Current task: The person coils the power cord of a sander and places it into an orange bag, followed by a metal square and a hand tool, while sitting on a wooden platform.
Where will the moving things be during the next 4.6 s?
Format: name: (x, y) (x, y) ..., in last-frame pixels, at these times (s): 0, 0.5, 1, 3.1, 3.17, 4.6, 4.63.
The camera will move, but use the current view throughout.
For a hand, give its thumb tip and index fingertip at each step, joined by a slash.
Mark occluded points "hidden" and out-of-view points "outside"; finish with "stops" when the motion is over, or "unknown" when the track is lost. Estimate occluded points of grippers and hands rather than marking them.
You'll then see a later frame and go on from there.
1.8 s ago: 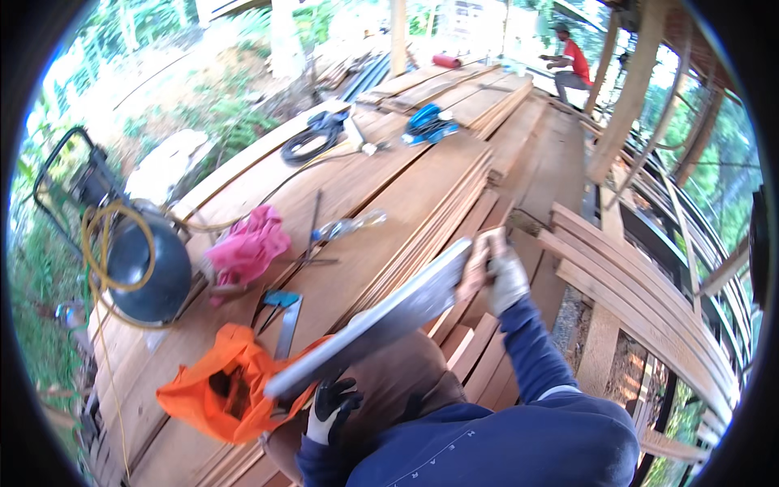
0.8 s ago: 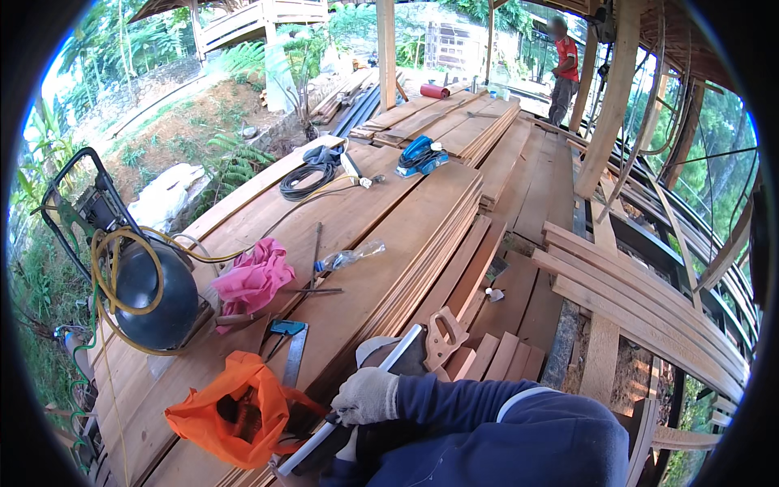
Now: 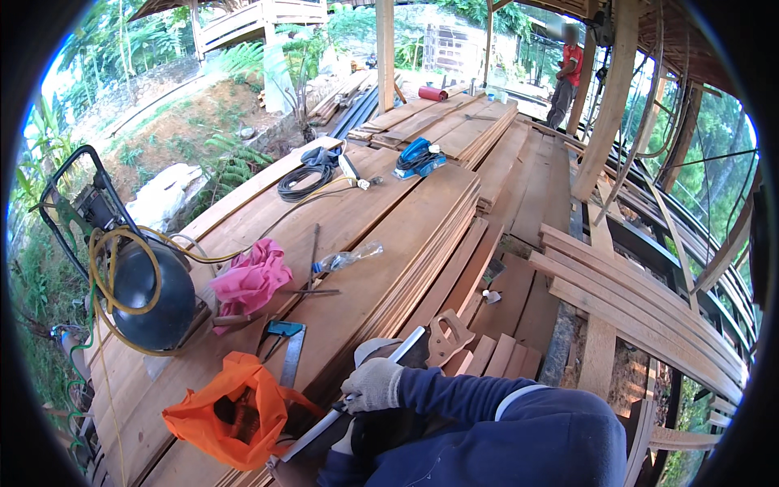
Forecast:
hand saw with wooden handle: (375, 392) (375, 390) (374, 390) (356, 377) (357, 372) (356, 382) (356, 382)
left hand: (353, 409)/(363, 403) (356, 410)/(364, 402) (358, 411)/(365, 401) (343, 422)/(341, 411) (331, 421)/(333, 412) (256, 438)/(231, 438) (257, 438)/(231, 439)
right hand: (351, 406)/(358, 394) (350, 406)/(351, 390) (350, 403)/(347, 388) (380, 390)/(357, 351) (380, 385)/(362, 349) (373, 393)/(357, 359) (372, 393)/(357, 359)

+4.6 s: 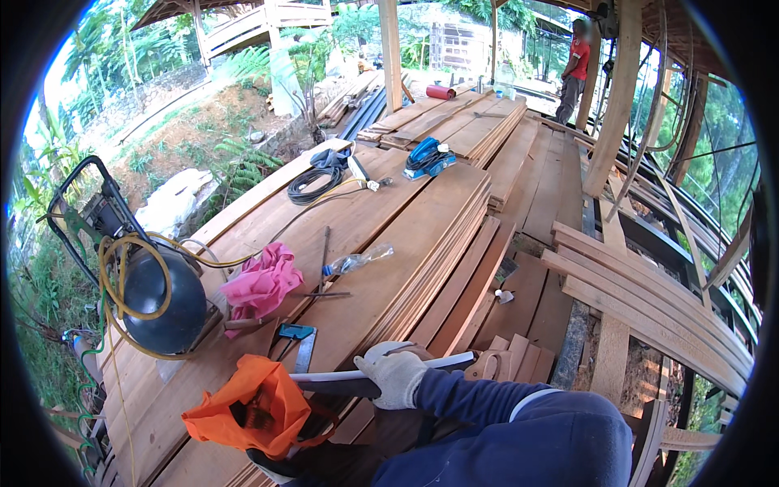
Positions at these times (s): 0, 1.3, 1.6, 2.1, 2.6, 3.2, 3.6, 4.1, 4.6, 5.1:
hand saw with wooden handle: (365, 384) (360, 378) (349, 347) (406, 268) (258, 362) (249, 336) (325, 255) (326, 322) (340, 321) (347, 310)
orange fabric bag: (253, 409) (248, 409) (251, 413) (250, 426) (245, 431) (249, 433) (236, 423) (209, 412) (235, 420) (242, 401)
left hand: (266, 439)/(241, 440) (262, 449)/(243, 441) (270, 451)/(268, 446) (277, 453)/(256, 445) (292, 453)/(269, 444) (282, 464)/(268, 455) (243, 481)/(236, 467) (170, 454)/(162, 437) (303, 478)/(287, 474) (350, 376)/(334, 359)
right hand: (381, 395)/(366, 360) (378, 389)/(363, 355) (380, 375)/(368, 339) (386, 263)/(392, 184) (247, 357)/(234, 304) (239, 326)/(231, 267) (322, 264)/(295, 229) (342, 327)/(312, 309) (356, 323)/(353, 292) (360, 318)/(353, 297)

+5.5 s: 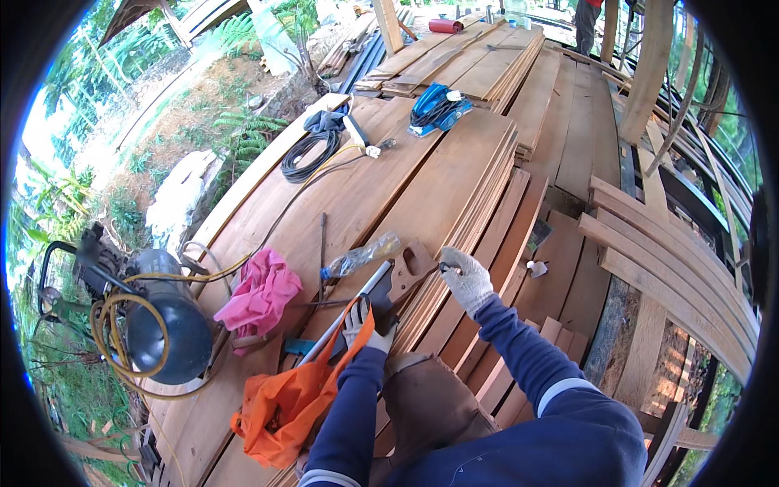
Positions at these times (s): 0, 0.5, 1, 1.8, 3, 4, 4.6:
hand saw with wooden handle: (371, 302) (370, 305) (374, 304) (368, 302) (365, 301) (336, 346) (336, 346)
orange fabric bag: (286, 412) (286, 406) (286, 400) (285, 411) (287, 408) (287, 395) (293, 432)
blue power sander with black cord: (437, 108) (437, 108) (437, 108) (442, 169) (518, 335) (436, 392) (412, 430)
left hand: (394, 322)/(363, 298) (402, 332)/(373, 309) (408, 338)/(383, 315) (404, 329)/(376, 306) (396, 322)/(370, 300) (277, 411)/(267, 418) (287, 475)/(277, 463)
right hand: (443, 272)/(443, 254) (418, 155)/(422, 140) (417, 129)/(421, 108) (448, 205)/(442, 172) (514, 329)/(516, 319) (456, 399)/(445, 372) (440, 440)/(430, 421)

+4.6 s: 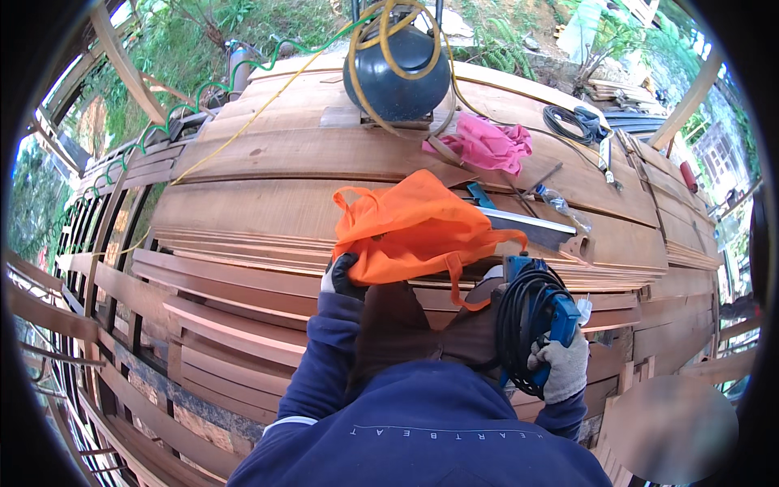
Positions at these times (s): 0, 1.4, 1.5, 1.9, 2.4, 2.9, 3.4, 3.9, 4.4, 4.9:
orange fabric bag: (411, 231) (387, 223) (388, 224) (396, 221) (393, 225) (395, 214) (379, 183) (381, 204) (379, 175) (372, 196)
blue power sander with black cord: (538, 323) (438, 237) (433, 240) (443, 231) (421, 211) (409, 201) (393, 182) (384, 204) (402, 170) (380, 205)
left hand: (351, 250)/(351, 234) (382, 270)/(369, 246) (383, 276)/(371, 253) (377, 279)/(366, 259) (368, 275)/(359, 252) (346, 239)/(344, 220) (325, 166)/(326, 143) (322, 186)/(317, 166) (298, 128)/(296, 114) (268, 164)/(269, 154)
right hand: (545, 349)/(552, 330) (444, 231)/(446, 208) (432, 237)/(435, 218) (436, 222)/(440, 222) (411, 201)/(418, 194) (389, 194)/(399, 189) (374, 169)/(384, 168) (439, 194)/(455, 179) (457, 147)/(460, 148) (432, 244)/(433, 221)

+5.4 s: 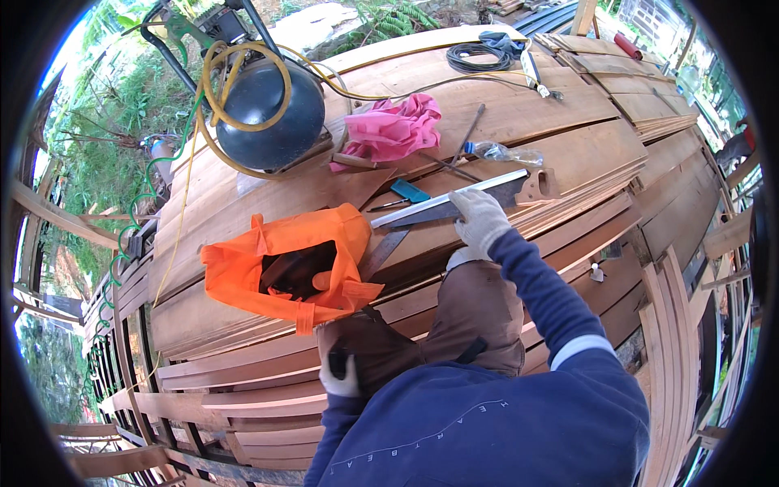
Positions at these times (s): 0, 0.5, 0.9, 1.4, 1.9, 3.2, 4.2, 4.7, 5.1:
hand saw with wooden handle: (463, 203) (474, 198) (526, 182) stops
clear plastic bottle with blue cap: (504, 153) (504, 153) (504, 153) (504, 153) (504, 153) (504, 153) (504, 153) (504, 153) (525, 152)
thin metal file: (388, 206) (388, 206) (388, 206) (386, 210) (384, 214) hidden (393, 299) hidden hidden
left hand: (350, 354)/(340, 341) (360, 346)/(348, 332) (366, 344)/(354, 331) (363, 345)/(352, 331) (366, 344)/(355, 329) (357, 344)/(336, 325) (362, 346)/(351, 331) stops
right hand: (459, 222)/(455, 195) (465, 206)/(456, 202) (479, 196)/(474, 191) (394, 206)/(390, 200) (401, 203)/(399, 200) (311, 267)/(299, 253) (411, 303)/(403, 291) (468, 174)/(471, 165) (484, 150)/(485, 150)

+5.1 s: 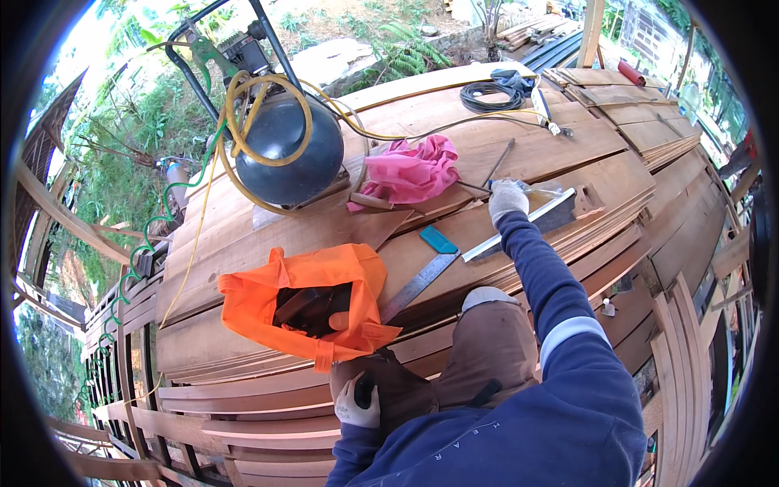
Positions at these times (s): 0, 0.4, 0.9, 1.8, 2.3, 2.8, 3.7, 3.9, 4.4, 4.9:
clear plastic bottle with blue cap: (536, 191) (539, 175) stops
thin metal file: hidden hidden hidden (443, 344) hidden hidden (422, 313) (439, 291) (472, 273) (429, 312)
short wooden tool handle: (370, 202) (370, 202) (370, 202) (372, 202) (359, 204) (415, 341) (416, 336) (412, 330) (428, 328) hidden
left hand: (375, 386)/(364, 372) (375, 387)/(364, 374) (375, 388)/(364, 374) (447, 341)/(440, 337) (443, 346)/(442, 344) (411, 334)/(415, 312) (411, 336)/(415, 325) (417, 335)/(426, 338) (401, 324)/(410, 323) (400, 328)/(410, 321)
right hand: (496, 191)/(496, 191) (480, 201)/(479, 197) (476, 181)/(472, 179) (396, 215)/(389, 209) (371, 211)/(367, 200) (423, 345)/(411, 328) (433, 323)/(428, 302) (423, 329)/(416, 320) (441, 307)/(435, 297) (428, 324)/(422, 312)

